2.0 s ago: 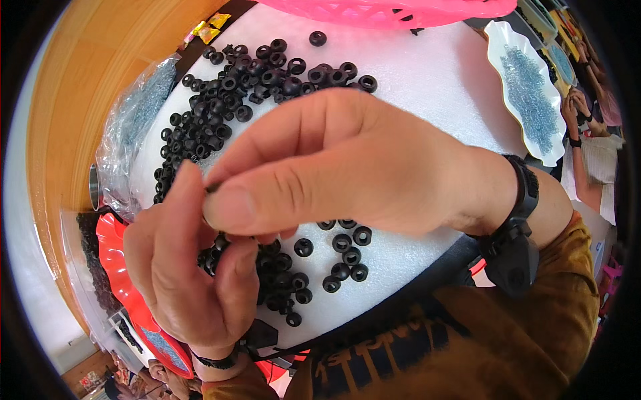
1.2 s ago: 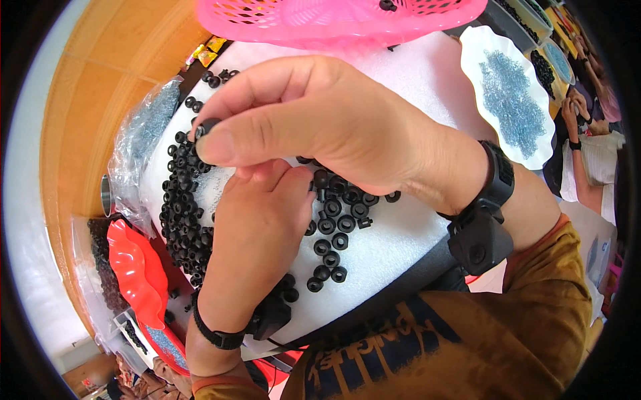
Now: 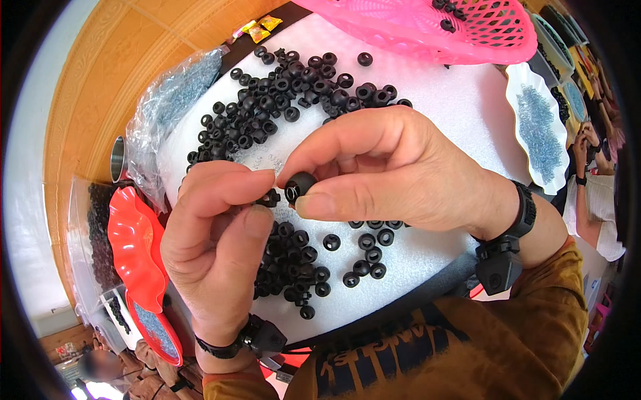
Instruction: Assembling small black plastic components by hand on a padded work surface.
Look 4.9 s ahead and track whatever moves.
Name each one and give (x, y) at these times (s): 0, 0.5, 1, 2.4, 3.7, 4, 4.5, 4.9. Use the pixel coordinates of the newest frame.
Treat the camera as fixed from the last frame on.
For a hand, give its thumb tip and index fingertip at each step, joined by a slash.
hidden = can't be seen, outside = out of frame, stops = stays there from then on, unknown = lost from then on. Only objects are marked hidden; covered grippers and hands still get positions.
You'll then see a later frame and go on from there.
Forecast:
black round cord-lock shell: (299, 188) (300, 204) (303, 206) (292, 228) (312, 224) (313, 226) (313, 230) (300, 228)
black plastic plunger: (268, 199) (280, 209) (287, 213) (283, 222) hidden hidden hidden hidden
small metal spring: (291, 192) (290, 207) hidden hidden hidden hidden hidden hidden
left hand: (261, 214)/(260, 176) (263, 218)/(273, 183) (268, 223)/(277, 185) (296, 228)/(275, 192) (311, 216)/(293, 175) (316, 217)/(297, 179) (317, 217)/(291, 186) (314, 218)/(281, 196)
right hand: (315, 213)/(280, 183) (316, 228)/(286, 196) (319, 234)/(289, 200) (311, 230)/(281, 226) (312, 206)/(288, 205) (313, 206)/(290, 205) (309, 208)/(298, 230) (302, 209)/(284, 223)

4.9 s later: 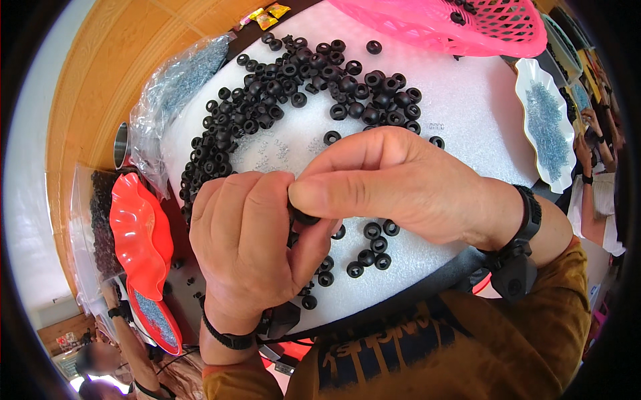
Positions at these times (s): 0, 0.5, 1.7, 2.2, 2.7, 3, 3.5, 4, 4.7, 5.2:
black round cord-lock shell: (304, 213) (296, 211) (305, 227) (291, 235) (282, 242) (268, 203) hidden hidden hidden hidden
black plastic plunger: hidden (285, 200) (285, 224) (275, 229) (267, 213) (260, 200) hidden hidden hidden hidden
left hand: (320, 204)/(286, 180) (315, 207)/(278, 179) (269, 232)/(284, 208) (236, 197)/(266, 227) (249, 235)/(260, 206) (193, 210)/(246, 225) (253, 219)/(279, 227) (270, 209)/(287, 223) (311, 299)/(300, 299) (253, 296)/(259, 292)
right hand: (308, 192)/(289, 207) (319, 197)/(292, 225) (305, 202)/(292, 238) (303, 209)/(314, 242) (290, 219)/(302, 253) (302, 224)/(310, 227) outside (365, 137)/(349, 160) (426, 98)/(450, 53) (430, 110)/(450, 76)

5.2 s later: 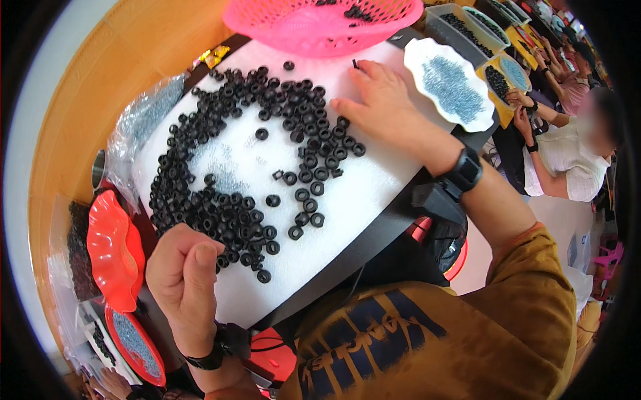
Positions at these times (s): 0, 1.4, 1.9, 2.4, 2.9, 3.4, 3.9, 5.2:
black round cord-lock shell: (261, 134) (262, 133) (261, 140) (261, 108) (249, 140) (249, 150) (245, 161) (243, 142)
small metal spring: hidden hidden hidden hidden hidden (225, 147) (231, 150) (234, 130)
thin black plastic pin: (356, 65) (337, 80) stops
left hand: (204, 241)/(212, 252) (268, 194)/(268, 180) (224, 188)/(222, 175) (249, 170)/(253, 156) (262, 176)/(260, 165) (217, 160)/(212, 147) (223, 163)/(219, 137) (261, 209)/(263, 199)
right hand: (340, 104)/(355, 75) (280, 129)/(286, 128) (272, 137)/(269, 128) (258, 110)/(250, 101) (251, 136)/(231, 124) (252, 145)/(235, 131) (249, 150)/(231, 142) (246, 124)/(236, 129)

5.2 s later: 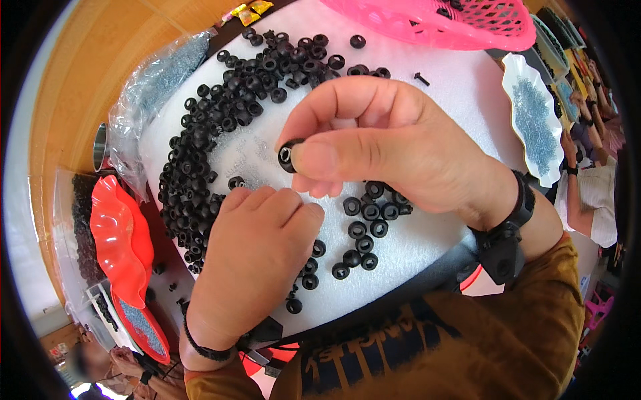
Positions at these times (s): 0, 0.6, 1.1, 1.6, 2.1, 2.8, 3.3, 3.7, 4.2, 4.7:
black round cord-lock shell: (291, 156) (296, 165) (292, 176) (287, 192) (291, 195) (297, 195) (290, 171) (293, 176) (293, 183) (303, 191)
small metal spring: (285, 155) (291, 166) (286, 177) hidden hidden hidden hidden hidden hidden hidden
black plastic plunger: hidden (248, 183) (256, 181) (268, 186) (279, 191) (281, 183) (279, 158) (283, 162) (282, 170) (280, 180)
left hand: (302, 232)/(306, 223) (250, 198)/(241, 160) (241, 189)/(240, 155) (257, 190)/(249, 163) (270, 198)/(262, 172) (290, 206)/(274, 159) (272, 189)/(261, 136) (285, 195)/(271, 140) (285, 198)/(273, 151) (279, 198)/(273, 165)
right hand: (309, 156)/(286, 147) (314, 170)/(288, 152) (311, 179)/(289, 163) (304, 188)/(288, 186) (303, 186)/(287, 196) (309, 181)/(289, 184) (302, 159)/(278, 156) (308, 164)/(285, 162) (310, 171)/(281, 160) (303, 170)/(287, 176)

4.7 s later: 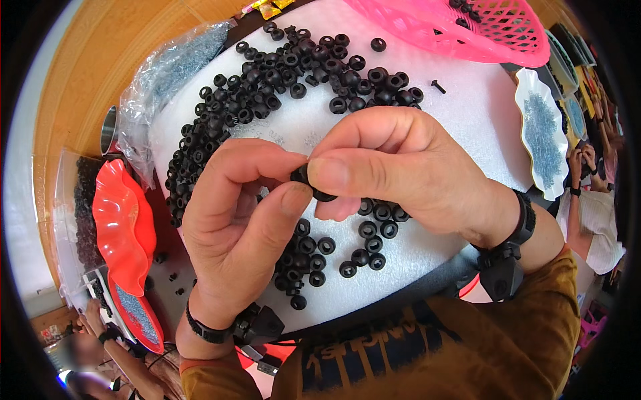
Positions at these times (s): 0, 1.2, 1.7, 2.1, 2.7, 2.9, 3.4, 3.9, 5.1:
black round cord-lock shell: (322, 188) (319, 200) (326, 203) (324, 203) (314, 204) (316, 205) (316, 214) (311, 219) (314, 206)
black plastic plunger: (299, 175) hidden hidden hidden (300, 201) (304, 199) (304, 206) (303, 212) hidden
left hand: (297, 193)/(293, 159) (298, 204)/(298, 172) (333, 211)/(314, 172) (329, 207)/(311, 169) (313, 211)/(299, 172) (316, 210)/(304, 172) (330, 217)/(309, 182) (333, 216)/(305, 183) (327, 203)/(308, 169)
right hand: (325, 166)/(305, 172) (324, 176)/(329, 185) (322, 175)/(331, 191) (318, 172)/(322, 191) (326, 211)/(308, 196) (331, 209)/(310, 191) (327, 207)/(313, 205) (326, 208)/(306, 213) (324, 191)/(301, 186)

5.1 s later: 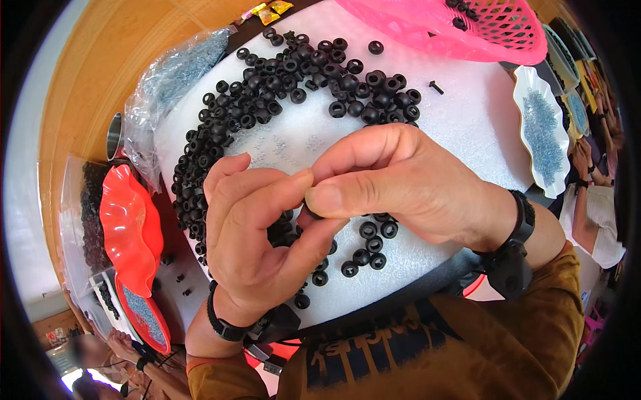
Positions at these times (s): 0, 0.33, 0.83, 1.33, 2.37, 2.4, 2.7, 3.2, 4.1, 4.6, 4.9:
black round cord-lock shell: (314, 208) (312, 208) (304, 197) (312, 212) (327, 243) (326, 244) (313, 241) (307, 243) (296, 248) (326, 141) hidden
left hand: (327, 205)/(307, 173) (327, 206)/(308, 174) (310, 207)/(299, 165) (327, 207)/(291, 224) (344, 224)/(300, 229) (344, 226)/(301, 231) (345, 229)/(297, 224) (288, 214)/(291, 223) (327, 224)/(282, 227) (313, 237)/(279, 225) (263, 222)/(250, 237)
right hand: (322, 193)/(301, 189) (323, 194)/(297, 190) (322, 198)/(299, 192) (324, 211)/(316, 207) (320, 224)/(329, 237) (320, 226)/(330, 239) (320, 227)/(320, 249) (312, 220)/(311, 242) (319, 227)/(325, 248) (369, 153)/(348, 162) outside

